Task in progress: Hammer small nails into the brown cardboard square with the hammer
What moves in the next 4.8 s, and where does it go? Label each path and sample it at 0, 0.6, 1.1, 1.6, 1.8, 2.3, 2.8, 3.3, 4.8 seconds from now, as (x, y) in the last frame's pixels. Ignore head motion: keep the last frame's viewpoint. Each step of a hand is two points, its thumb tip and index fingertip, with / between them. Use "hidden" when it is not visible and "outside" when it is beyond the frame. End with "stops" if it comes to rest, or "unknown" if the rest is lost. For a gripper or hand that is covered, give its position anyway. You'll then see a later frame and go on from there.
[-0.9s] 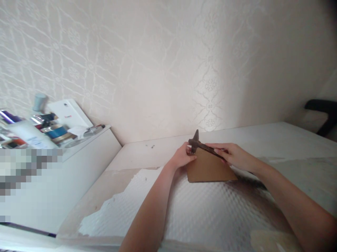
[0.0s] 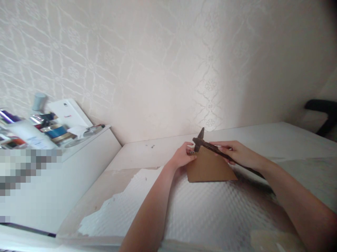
dark hammer with wooden handle: (221, 153) (221, 155) (223, 152) (227, 138) (237, 140) (241, 145) (249, 153) stops
small metal nail: (146, 146) (146, 146) (146, 146) (146, 146) (146, 146) (146, 146) (146, 146) hidden (194, 149)
left hand: (196, 158)/(195, 147) (196, 158)/(195, 147) (196, 158)/(195, 147) (195, 158)/(194, 147) (195, 158)/(194, 147) (190, 152)/(191, 147) (182, 145)/(184, 143) (145, 141)/(144, 142) (194, 150)/(195, 150)
right hand: (216, 148)/(207, 145) (216, 148)/(207, 144) (216, 147)/(207, 142) (227, 139)/(221, 133) (232, 141)/(228, 134) (235, 145)/(232, 140) (222, 145)/(220, 136) (204, 153)/(201, 149) (204, 154)/(200, 149)

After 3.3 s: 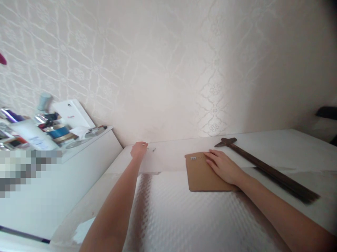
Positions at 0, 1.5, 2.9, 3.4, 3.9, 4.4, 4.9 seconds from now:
dark hammer with wooden handle: (253, 160) (253, 160) (253, 160) (252, 157) (234, 144) (218, 155) (217, 156)
left hand: (147, 144)/(145, 144) (197, 155)/(199, 155) (198, 157)/(197, 158) (196, 159)/(197, 158) (195, 159)/(197, 156) (195, 160)/(195, 150) (195, 160)/(196, 151)
right hand: (208, 159)/(205, 154) (207, 160)/(203, 154) (207, 160)/(204, 154) (237, 152)/(237, 145) (235, 145)/(233, 133) (220, 155)/(205, 147) (219, 155)/(204, 149)

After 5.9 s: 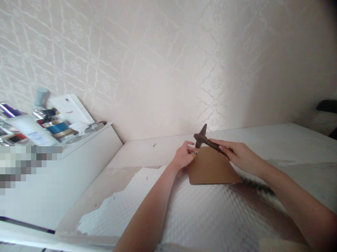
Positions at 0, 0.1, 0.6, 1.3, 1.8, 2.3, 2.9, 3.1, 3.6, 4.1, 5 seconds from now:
dark hammer with wooden handle: (219, 148) (219, 150) (223, 152) (225, 154) (219, 150) (218, 153) (223, 157) (225, 154) (219, 149) stops

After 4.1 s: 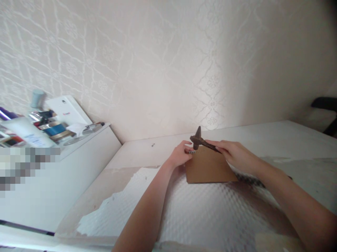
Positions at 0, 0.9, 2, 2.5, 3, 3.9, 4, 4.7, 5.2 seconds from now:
dark hammer with wooden handle: (215, 149) (216, 149) (219, 153) (219, 153) (220, 152) (219, 154) (221, 151) (242, 143) (243, 146)
left hand: (191, 158)/(193, 146) (190, 158)/(193, 146) (190, 158)/(193, 145) (191, 158)/(193, 146) (191, 158)/(193, 146) (190, 158)/(193, 146) (190, 158)/(193, 146) (188, 153)/(196, 150) (188, 153)/(196, 153)
right hand: (217, 148)/(202, 142) (217, 148)/(203, 142) (216, 146)/(206, 143) (216, 146)/(206, 142) (216, 146)/(206, 142) (216, 146)/(207, 144) (218, 144)/(208, 140) (238, 142)/(236, 136) (236, 144)/(234, 139)

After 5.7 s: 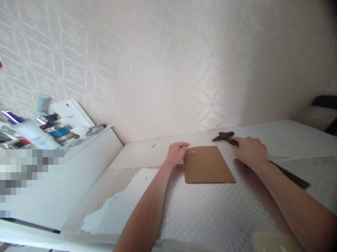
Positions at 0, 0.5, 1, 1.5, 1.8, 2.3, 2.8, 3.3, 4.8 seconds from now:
dark hammer with wooden handle: (242, 146) (242, 145) (242, 145) (242, 145) (242, 145) (242, 145) (242, 145) (242, 145) (216, 146)
small metal nail: (153, 147) (154, 146) (154, 146) (169, 137) (198, 142) (197, 150) stops
left hand: (184, 147)/(190, 145) (153, 145)/(151, 146) (153, 147)/(152, 147) (167, 137)/(166, 138) (196, 141)/(197, 143) (196, 150)/(198, 150) (195, 152)/(198, 152) (194, 153)/(199, 152) (195, 154)/(195, 145)
right hand: (237, 143)/(234, 141) (227, 143)/(225, 138) (226, 144)/(224, 139) (225, 144)/(223, 139) (226, 143)/(223, 139) (225, 144)/(222, 139) (225, 144)/(223, 140) (225, 145)/(222, 140) (217, 144)/(208, 141)

